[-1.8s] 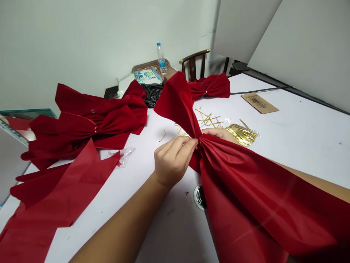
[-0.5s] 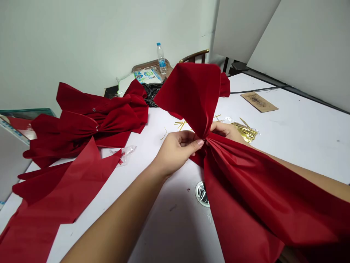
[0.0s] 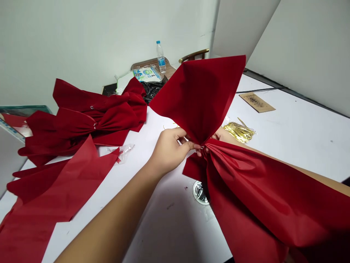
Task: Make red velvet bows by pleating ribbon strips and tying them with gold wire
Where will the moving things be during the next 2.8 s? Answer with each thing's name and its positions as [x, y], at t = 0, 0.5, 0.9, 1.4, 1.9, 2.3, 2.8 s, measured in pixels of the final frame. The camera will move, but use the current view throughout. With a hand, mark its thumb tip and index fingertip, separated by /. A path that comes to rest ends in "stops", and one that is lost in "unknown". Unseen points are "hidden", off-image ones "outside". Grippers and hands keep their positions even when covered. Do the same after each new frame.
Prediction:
left hand: [195, 144]/[194, 147] [201, 139]/[193, 140] [210, 133]/[206, 149] [205, 139]/[205, 152] [200, 142]/[200, 155] [199, 144]/[199, 155] [198, 144]/[198, 152]
right hand: [199, 148]/[200, 146] [202, 145]/[205, 140] [210, 133]/[212, 135] [206, 139]/[205, 137] [209, 144]/[210, 140] [211, 144]/[214, 144] [208, 147]/[212, 145]

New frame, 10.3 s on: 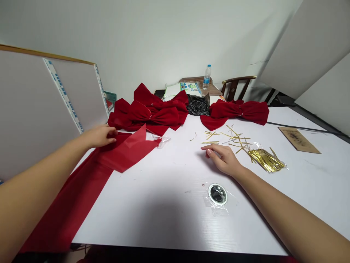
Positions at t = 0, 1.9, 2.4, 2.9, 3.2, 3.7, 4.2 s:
red velvet ribbon strip: [118, 152] [189, 134] [165, 120] [158, 107] [175, 127] [180, 141] [178, 144]
left hand: [118, 138]/[118, 135] [169, 48]/[163, 41] unknown
right hand: [208, 152]/[202, 151] [239, 155]/[201, 151] [205, 171]/[195, 157] [219, 145]/[218, 139] [250, 122]/[251, 114] [246, 129]/[246, 133] [245, 128]/[242, 135]

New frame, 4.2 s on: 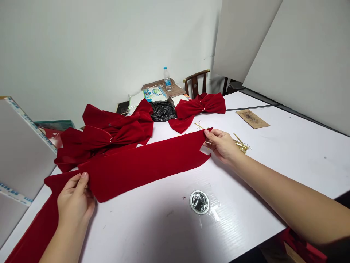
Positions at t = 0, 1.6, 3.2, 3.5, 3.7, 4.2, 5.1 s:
red velvet ribbon strip: [145, 165] hidden hidden hidden hidden [226, 261] [150, 227]
right hand: [203, 129]/[205, 134] [202, 133]/[202, 108] unknown

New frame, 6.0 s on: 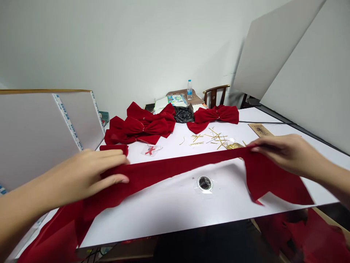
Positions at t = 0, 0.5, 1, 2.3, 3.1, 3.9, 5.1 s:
red velvet ribbon strip: [172, 168] [187, 175] [188, 165] [190, 158] [190, 157] [190, 158] [191, 160]
right hand: [253, 154]/[249, 150] [257, 143]/[260, 146] [207, 159]/[206, 159] [201, 167]/[204, 168] [201, 165]/[206, 168] [202, 166]/[209, 167] [203, 165]/[204, 167]

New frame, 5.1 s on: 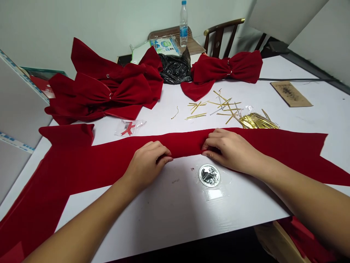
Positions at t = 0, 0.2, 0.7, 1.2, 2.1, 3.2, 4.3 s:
right hand: [205, 152]/[207, 153] [205, 152]/[206, 152] [206, 156]/[205, 158] [206, 154]/[212, 158] [206, 150]/[208, 152] [208, 150]/[213, 154] [204, 148]/[205, 150]

